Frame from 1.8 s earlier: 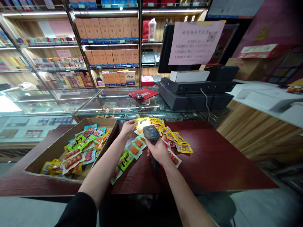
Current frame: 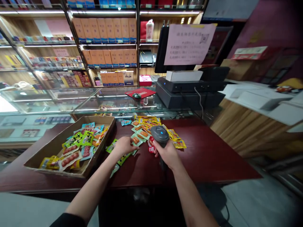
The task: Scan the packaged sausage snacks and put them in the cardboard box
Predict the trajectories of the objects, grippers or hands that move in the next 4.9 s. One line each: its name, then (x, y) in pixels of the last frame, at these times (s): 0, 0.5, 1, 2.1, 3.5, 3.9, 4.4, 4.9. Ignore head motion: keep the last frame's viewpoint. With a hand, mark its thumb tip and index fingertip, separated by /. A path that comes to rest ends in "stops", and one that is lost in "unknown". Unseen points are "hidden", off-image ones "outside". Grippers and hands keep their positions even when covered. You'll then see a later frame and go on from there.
gray handheld barcode scanner: (160, 139) (158, 139) (155, 140) (152, 146) hidden (166, 145) (162, 147) (157, 147)
green sausage snack packet: (134, 150) (135, 138) (136, 126) (142, 126) hidden hidden hidden hidden
green sausage snack packet: (136, 141) (136, 141) (136, 141) (136, 141) (136, 141) (136, 141) (137, 141) (140, 131)
left hand: (139, 147)/(134, 145) (133, 144)/(132, 142) (137, 126)/(134, 125) (142, 128)/(140, 127) (130, 125)/(129, 125) (142, 137)/(139, 134) (138, 147)/(138, 144) (142, 135)/(141, 131)

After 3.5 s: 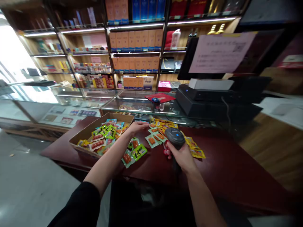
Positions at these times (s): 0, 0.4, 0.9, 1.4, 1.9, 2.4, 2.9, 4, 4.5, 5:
gray handheld barcode scanner: hidden (185, 149) (180, 150) (175, 149) (177, 151) (177, 151) (175, 146) (191, 147) (194, 151) (179, 152)
green sausage snack packet: (152, 141) (152, 141) (154, 142) (159, 132) (165, 133) (165, 132) (139, 121) (114, 133) stops
green sausage snack packet: (160, 136) (160, 136) (160, 136) (160, 136) (160, 136) (160, 136) (160, 136) (160, 136) (163, 138) (157, 128)
left hand: (150, 125)/(149, 125) (160, 138)/(156, 135) (154, 147)/(154, 145) (161, 135)/(159, 133) (169, 137)/(167, 134) (169, 136)/(167, 134) (138, 124)/(137, 121) (160, 132)/(159, 128) (160, 143)/(166, 139) (159, 133)/(156, 129)

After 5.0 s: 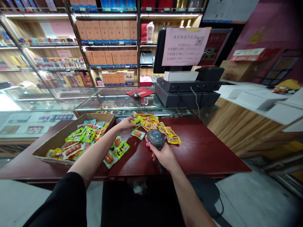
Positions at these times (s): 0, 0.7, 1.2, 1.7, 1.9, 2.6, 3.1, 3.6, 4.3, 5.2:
gray handheld barcode scanner: (156, 142) (149, 145) (150, 144) (144, 140) (135, 138) (157, 138) (168, 142) (163, 142) (152, 149) (147, 146)
green sausage snack packet: (137, 122) (137, 123) (138, 123) (110, 121) (84, 120) hidden hidden hidden hidden hidden
green sausage snack packet: (138, 134) (138, 134) (138, 134) (138, 134) (138, 134) (138, 134) (141, 134) (141, 134) (139, 129) (129, 125)
left hand: (139, 127)/(136, 123) (135, 125)/(134, 124) (135, 126)/(134, 124) (110, 123)/(108, 121) (81, 122)/(81, 120) (132, 122)/(131, 121) (137, 136)/(142, 133) (137, 137)/(142, 134) (140, 130)/(137, 128) (128, 126)/(125, 124)
right hand: (150, 145)/(151, 145) (143, 148)/(145, 148) (144, 147)/(146, 148) (137, 145)/(141, 145) (127, 144)/(131, 146) (149, 141)/(150, 142) (161, 144)/(161, 145) (156, 145)/(157, 146) (146, 153)/(149, 153) (140, 150)/(144, 149)

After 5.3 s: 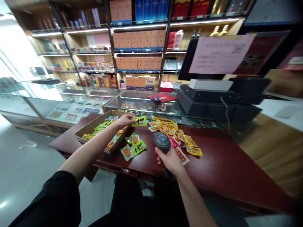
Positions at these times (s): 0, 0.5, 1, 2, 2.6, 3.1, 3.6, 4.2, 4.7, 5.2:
gray handheld barcode scanner: (162, 145) (144, 141) (173, 145) (196, 157) (177, 152) (156, 146) (159, 147) (160, 146) (140, 139) hidden
red sausage snack packet: (173, 144) (173, 144) (173, 144) (172, 147) (160, 136) (152, 126) (156, 127) (148, 124) (111, 125) (115, 126)
left hand: (140, 122)/(137, 121) (102, 116)/(102, 115) (153, 126)/(152, 124) (172, 146)/(173, 138) (159, 135)/(155, 131) (149, 127)/(144, 127) (151, 130)/(148, 128) (143, 126)/(140, 124) (107, 119)/(104, 120) (158, 129)/(154, 128)
right hand: (155, 148)/(158, 147) (138, 144)/(141, 144) (165, 146)/(168, 147) (188, 156)/(187, 157) (171, 153)/(173, 154) (151, 150)/(154, 148) (154, 151)/(156, 149) (153, 149)/(156, 148) (135, 143)/(138, 143) unknown

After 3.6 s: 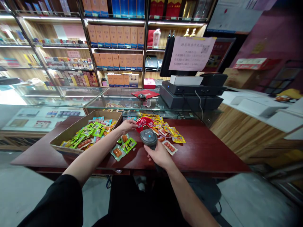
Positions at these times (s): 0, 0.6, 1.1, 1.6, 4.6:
gray handheld barcode scanner: (149, 141) (150, 140) (130, 137) hidden (153, 142)
red sausage snack packet: (144, 122) (137, 121) (98, 127) (87, 131) (87, 131)
red sausage snack packet: (161, 138) (161, 138) (161, 138) (161, 138) (147, 127)
left hand: (140, 126)/(137, 124) (132, 123)/(128, 122) (91, 120)/(87, 122) (146, 124)/(142, 124) (147, 124)/(146, 125)
right hand: (145, 145)/(147, 144) (144, 144)/(147, 142) (126, 141)/(129, 141) unknown

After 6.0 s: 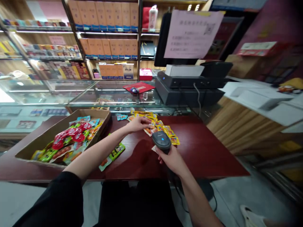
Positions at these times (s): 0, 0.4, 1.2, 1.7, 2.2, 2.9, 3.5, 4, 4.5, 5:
gray handheld barcode scanner: (162, 144) (179, 149) (151, 148) (135, 147) (139, 146) (139, 145) (123, 135) (159, 129) (174, 132) (152, 135)
yellow sausage snack packet: hidden (157, 131) (134, 127) (126, 124) (131, 123) (128, 122) (78, 129) stops
yellow sausage snack packet: hidden hidden (150, 128) (150, 128) (150, 128) (150, 128) (150, 128) (150, 128) (154, 126) (135, 118)
left hand: (151, 126)/(152, 125) (160, 139)/(160, 133) (134, 130)/(133, 127) (125, 129)/(123, 126) (130, 127)/(127, 124) (127, 126)/(124, 122) (68, 114)/(68, 112) (148, 121)/(147, 118) (154, 129)/(157, 127) (137, 118)/(136, 119)
right hand: (156, 148)/(158, 148) (173, 151)/(173, 151) (146, 153)/(149, 151) (130, 153)/(133, 150) (134, 151)/(136, 147) (133, 150)/(136, 146) (117, 140)/(121, 140) (153, 130)/(154, 132) (169, 134)/(169, 136) (147, 139)/(147, 137)

